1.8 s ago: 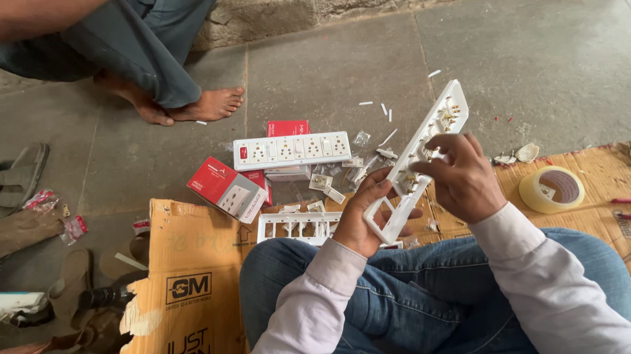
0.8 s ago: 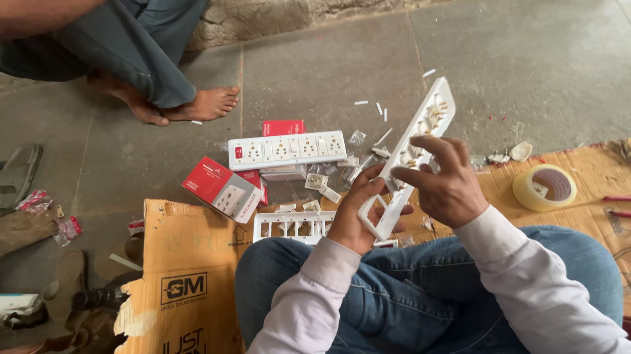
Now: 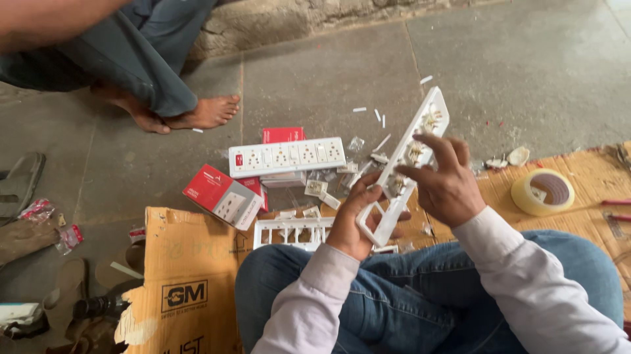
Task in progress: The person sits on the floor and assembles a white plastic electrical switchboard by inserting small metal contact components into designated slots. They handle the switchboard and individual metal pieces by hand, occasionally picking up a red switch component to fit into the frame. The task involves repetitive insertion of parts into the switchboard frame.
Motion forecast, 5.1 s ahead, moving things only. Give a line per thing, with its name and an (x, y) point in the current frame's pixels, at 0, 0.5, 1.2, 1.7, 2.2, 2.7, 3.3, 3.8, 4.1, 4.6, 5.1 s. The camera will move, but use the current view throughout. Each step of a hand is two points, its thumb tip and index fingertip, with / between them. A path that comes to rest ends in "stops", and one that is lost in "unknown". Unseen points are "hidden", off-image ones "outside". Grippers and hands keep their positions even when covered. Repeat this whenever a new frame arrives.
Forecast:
white plastic switchboard panel: (405, 165) (384, 127) (303, 125) (312, 120) (315, 116) (357, 130) (370, 130) (367, 137) (360, 129) (361, 132) (366, 133)
small white switch module: (380, 158) (380, 158) (380, 158) (380, 159) (382, 156) (420, 181) (393, 189) (376, 196) (370, 188) stops
left hand: (373, 189)/(384, 171) (364, 199)/(360, 149) (299, 187)/(319, 141) (297, 172)/(317, 142) (303, 165)/(323, 160) (343, 170)/(354, 168) (353, 178)/(364, 167) (381, 187)/(361, 166) (374, 181)/(354, 160) (375, 182)/(357, 163) (378, 183)/(360, 164)
right hand: (422, 174)/(398, 170) (441, 225)/(428, 218) (426, 215)/(416, 210) (386, 162)/(386, 147) (380, 167)/(387, 140) (407, 190)/(421, 165) (382, 199)/(405, 171) (419, 175)/(426, 164) (483, 205)/(489, 200) (473, 205)/(477, 201) (462, 157)/(459, 155)

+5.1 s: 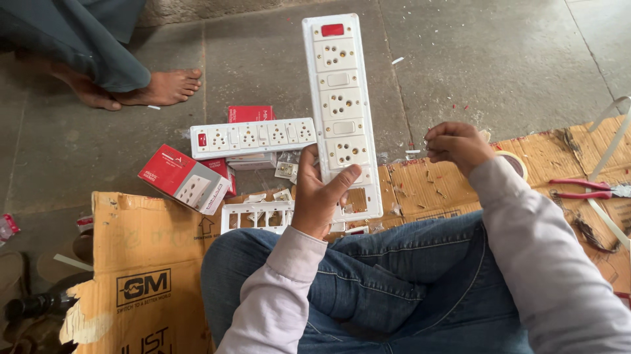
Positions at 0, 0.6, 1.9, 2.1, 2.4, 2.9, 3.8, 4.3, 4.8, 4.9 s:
white plastic switchboard panel: (342, 116) (353, 120) (353, 114) (359, 115) (359, 121) (357, 120) (367, 125) (376, 132) (404, 127) (404, 126)
small white switch module: (351, 175) (359, 180) (360, 178) (365, 182) (364, 183) (363, 183) (368, 187) stops
left hand: (355, 168)/(335, 149) (366, 173)/(344, 152) (368, 172)/(343, 149) (372, 175)/(349, 150) (359, 170)/(348, 155) (336, 161)/(345, 153) (346, 163)/(354, 165) (342, 162)/(357, 165) (358, 181)/(367, 158) (355, 181)/(361, 158)
right hand: (434, 142)/(431, 140) (414, 173)/(414, 164) (379, 181)/(380, 178) (377, 181)/(387, 169) (399, 174)/(398, 159) (430, 163)/(432, 159) (362, 196)/(362, 187) (405, 144)/(405, 133) (422, 134)/(414, 124) (421, 135)/(415, 124)

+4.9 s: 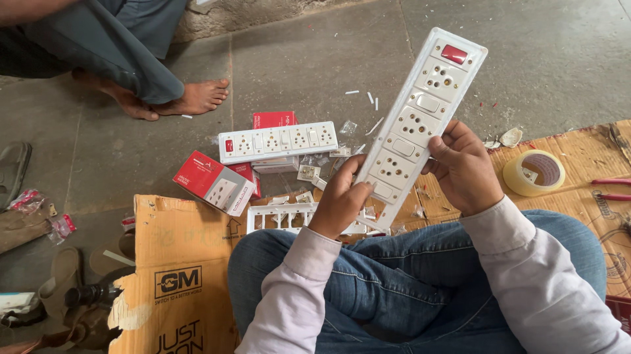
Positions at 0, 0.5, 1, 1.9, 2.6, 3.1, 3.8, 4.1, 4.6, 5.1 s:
white plastic switchboard panel: (417, 130) (420, 130) (422, 136) (414, 125) (395, 109) (386, 107) (383, 99) (395, 109) (408, 112) (385, 116)
small white switch module: (385, 190) (384, 184) (387, 175) (375, 174) (362, 163) (358, 160) (361, 160) (372, 167) (381, 168) (366, 167)
left hand: (369, 184)/(376, 161) (387, 192)/(366, 151) (405, 201)/(387, 175) (357, 173)/(363, 165) (337, 164)/(349, 152) (326, 161)/(344, 149) (329, 163)/(345, 149) (348, 169)/(357, 158) (357, 172)/(366, 162) (329, 164)/(366, 157)
right hand: (435, 137)/(428, 127) (438, 135)/(433, 128) (446, 129)/(441, 126) (453, 133)/(452, 133) (451, 169)/(459, 178) (475, 199)/(481, 200) (416, 161)/(412, 160) (388, 176)/(387, 172) (391, 174)/(393, 176) (397, 178)/(389, 170)

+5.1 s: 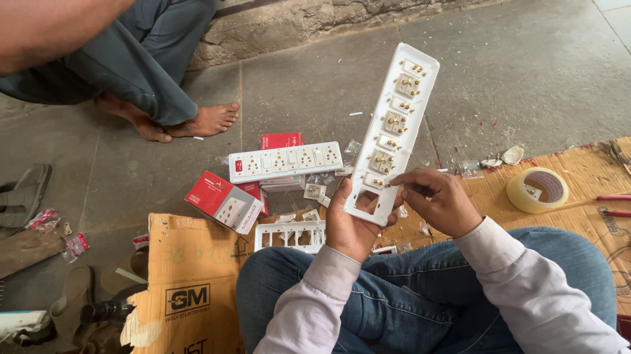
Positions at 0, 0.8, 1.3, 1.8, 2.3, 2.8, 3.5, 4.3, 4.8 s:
white plastic switchboard panel: (392, 134) (405, 133) (408, 132) (410, 131) (407, 146) (415, 151) (416, 171) (417, 183) (413, 182)
small white switch module: (376, 182) (382, 184) (382, 184) (384, 184) (388, 189) hidden hidden hidden hidden
left hand: (340, 180)/(375, 172) (343, 180)/(383, 172) (343, 181)/(385, 173) (344, 180)/(386, 171) (362, 186)/(374, 181) (376, 191)/(382, 185) (376, 194)/(386, 190) (376, 195)/(392, 196) (378, 197)/(385, 195)
right hand: (406, 193)/(398, 184) (409, 194)/(405, 188) (411, 199)/(404, 188) (412, 198)/(404, 184) (410, 186)/(407, 181) (397, 191)/(401, 182) (415, 189)/(401, 187) (410, 193)/(392, 197) (392, 203)/(397, 195)

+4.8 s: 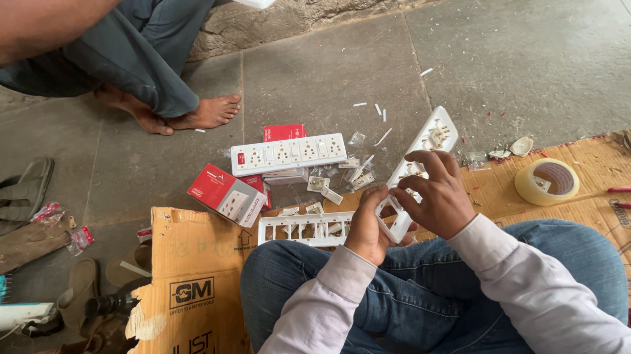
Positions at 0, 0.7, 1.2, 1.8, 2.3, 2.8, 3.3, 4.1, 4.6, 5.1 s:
white plastic switchboard panel: (417, 174) (416, 167) (410, 157) (413, 160) (414, 166) (416, 169) (413, 162) (415, 155) (421, 153) (425, 161)
right hand: (395, 195)/(400, 188) (395, 194)/(395, 186) (393, 191)/(400, 184) (393, 188)/(399, 186) (399, 197)/(392, 190) (400, 195)/(400, 185) (393, 193)/(397, 184) (393, 191)/(402, 183) (397, 190)/(399, 173) (404, 196)/(396, 179)

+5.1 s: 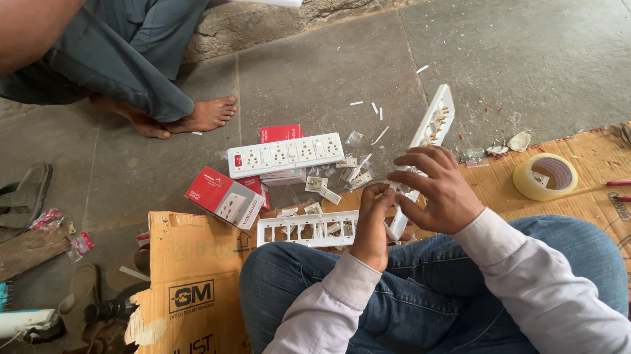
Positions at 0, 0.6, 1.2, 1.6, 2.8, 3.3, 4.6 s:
white plastic switchboard panel: (421, 160) (424, 172) (428, 175) stops
left hand: (387, 193)/(390, 188) (393, 195)/(395, 192) (394, 196)/(397, 195) stops
right hand: (400, 195)/(393, 178) (401, 199)/(391, 178) (402, 199)/(389, 174) (407, 201)/(393, 175) (402, 203)/(391, 176) (401, 203)/(388, 174) (404, 203)/(392, 164)

